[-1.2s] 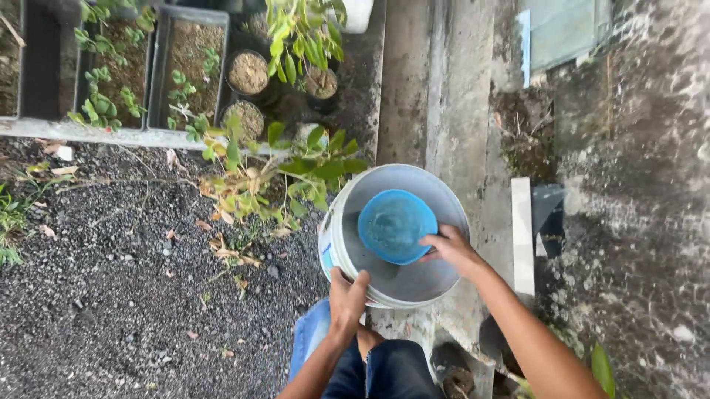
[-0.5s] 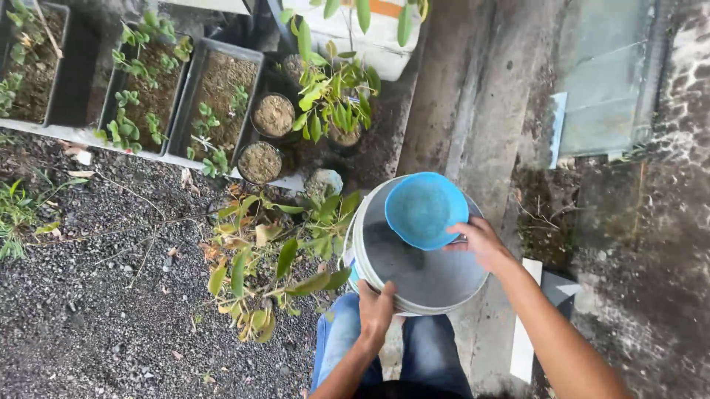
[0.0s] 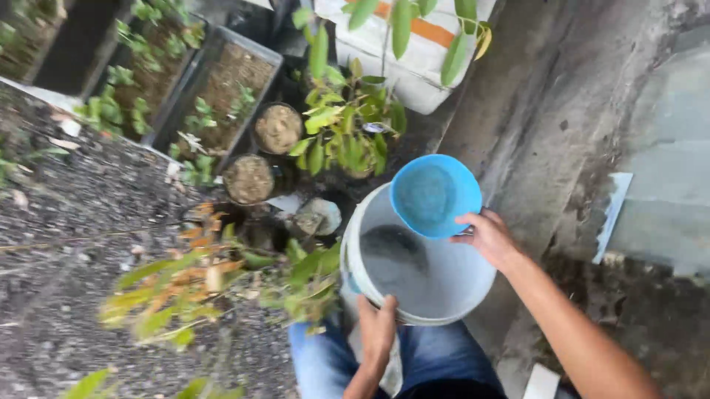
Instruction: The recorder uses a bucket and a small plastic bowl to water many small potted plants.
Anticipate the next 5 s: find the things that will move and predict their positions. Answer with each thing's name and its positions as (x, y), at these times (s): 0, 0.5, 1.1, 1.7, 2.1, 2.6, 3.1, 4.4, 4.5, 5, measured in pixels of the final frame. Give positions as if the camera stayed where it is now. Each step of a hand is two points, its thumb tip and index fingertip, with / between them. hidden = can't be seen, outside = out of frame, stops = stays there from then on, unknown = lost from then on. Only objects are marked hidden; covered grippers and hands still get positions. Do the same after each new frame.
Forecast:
white plastic bucket: (417, 256) (424, 212) (422, 211) (423, 210) (427, 211) (437, 225) (435, 251) (398, 257) stops
small blue plastic bowl: (435, 196) (451, 133) (415, 114) (411, 108) (449, 130) (422, 227) (412, 255) (391, 167) (384, 163) (371, 148)
left hand: (394, 298)/(382, 293) (406, 251)/(395, 249) (406, 249)/(398, 249) (406, 247)/(398, 249) (411, 247)/(403, 248) (434, 256)/(417, 261) (424, 284)/(407, 289) (394, 296)/(385, 301) (395, 296)/(386, 302) (398, 296)/(387, 306)
right hand: (463, 217)/(458, 212) (469, 150)/(466, 148) (424, 123)/(427, 120) (415, 116)/(427, 98) (460, 147)/(475, 126) (436, 245)/(429, 215) (425, 257)/(410, 246) (407, 174)/(404, 168) (398, 169)/(397, 164) (373, 152)/(387, 143)

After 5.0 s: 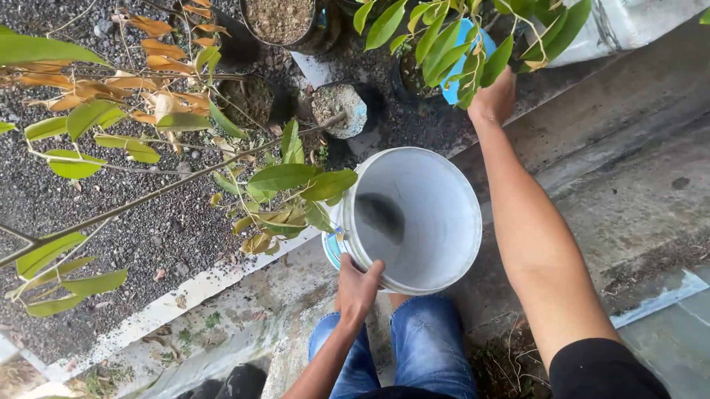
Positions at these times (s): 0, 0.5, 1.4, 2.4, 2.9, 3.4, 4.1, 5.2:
white plastic bucket: (406, 221) (403, 217) (422, 256) (372, 235) (363, 241) (365, 235) (366, 238) (218, 328)
small blue plastic bowl: (466, 61) (468, 138) (400, 229) (390, 174) (368, 104) (349, 107) (400, 196) (222, 317)
left hand: (379, 264)/(361, 263) (380, 259)/(364, 257) (396, 293)/(374, 290) (347, 268)/(334, 270) (341, 282)/(331, 282) (343, 279)/(329, 281) (359, 271)/(340, 277) (197, 375)/(199, 367)
right hand: (467, 68)/(492, 68) (468, 164)/(504, 136) (413, 247)/(410, 219) (416, 189)/(412, 169) (380, 116)/(394, 99) (362, 126)/(370, 90) (412, 213)/(431, 183) (232, 323)/(249, 283)

